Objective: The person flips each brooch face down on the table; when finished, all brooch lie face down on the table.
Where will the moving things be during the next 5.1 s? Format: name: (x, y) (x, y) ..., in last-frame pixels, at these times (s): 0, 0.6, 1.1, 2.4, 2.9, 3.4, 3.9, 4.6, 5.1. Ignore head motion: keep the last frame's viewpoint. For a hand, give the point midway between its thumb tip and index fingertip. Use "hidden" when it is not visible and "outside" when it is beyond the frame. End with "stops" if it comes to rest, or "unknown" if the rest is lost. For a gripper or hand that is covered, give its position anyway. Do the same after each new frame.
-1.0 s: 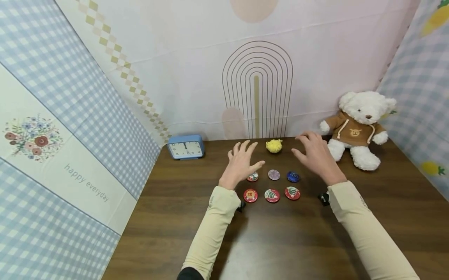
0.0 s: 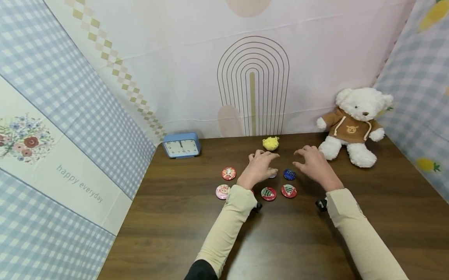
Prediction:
left hand: (280, 163) (287, 169) (289, 173) stops
right hand: (296, 159) (294, 165) (293, 171) (292, 174) (294, 171) stops

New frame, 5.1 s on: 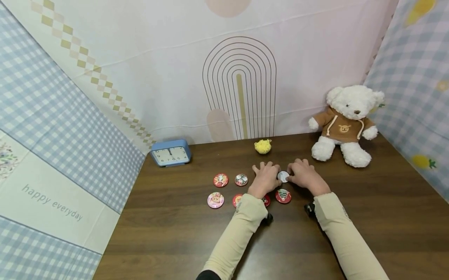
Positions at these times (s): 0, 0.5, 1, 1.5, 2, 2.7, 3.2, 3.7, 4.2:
left hand: (282, 177) (283, 178) (283, 176) (274, 176) (269, 176) (263, 176) stops
right hand: (289, 177) (290, 177) (289, 176) (284, 173) (275, 173) (266, 175) stops

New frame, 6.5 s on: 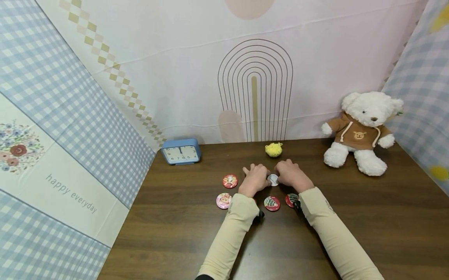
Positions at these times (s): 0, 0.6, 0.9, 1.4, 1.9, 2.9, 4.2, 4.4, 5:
left hand: (272, 181) (271, 182) (271, 182) (270, 180) (263, 178) (251, 183) (254, 183) (251, 181) (250, 179)
right hand: (279, 179) (280, 179) (280, 179) (277, 177) (267, 177) (256, 182) stops

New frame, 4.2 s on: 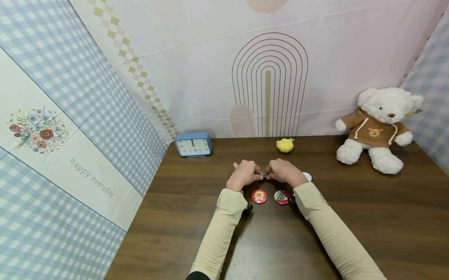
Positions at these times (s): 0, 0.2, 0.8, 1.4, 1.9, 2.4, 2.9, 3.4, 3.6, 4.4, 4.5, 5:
left hand: (264, 177) (261, 176) (260, 173) (259, 175) (259, 170) (259, 170) (259, 173) (261, 174) (261, 174) (258, 174) (257, 174) (250, 173)
right hand: (268, 177) (267, 177) (269, 174) (271, 175) (271, 174) (269, 173) (268, 172) (270, 175) (270, 175) (264, 170) (263, 169) (254, 171)

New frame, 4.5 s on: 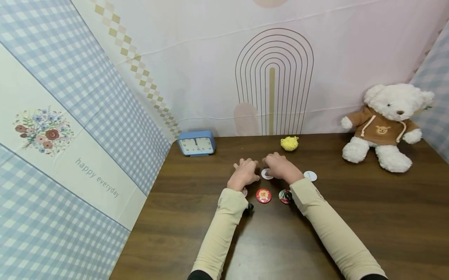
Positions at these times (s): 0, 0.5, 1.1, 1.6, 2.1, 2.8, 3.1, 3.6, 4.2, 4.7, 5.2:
left hand: (261, 173) (254, 172) (245, 173) (245, 175) (245, 177) (244, 177) (245, 175) (243, 169) stops
right hand: (267, 169) (258, 170) (250, 175) (250, 176) (251, 175) (251, 174) stops

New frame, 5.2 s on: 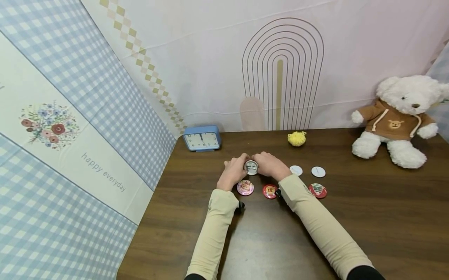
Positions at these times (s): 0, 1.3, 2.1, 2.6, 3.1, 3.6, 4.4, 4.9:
left hand: (248, 164) (252, 168) (251, 169) (246, 168) (244, 178) (242, 185) (241, 188) (241, 183)
right hand: (256, 167) (258, 169) (259, 169) (255, 170) (254, 181) (249, 189) (249, 188) (251, 184)

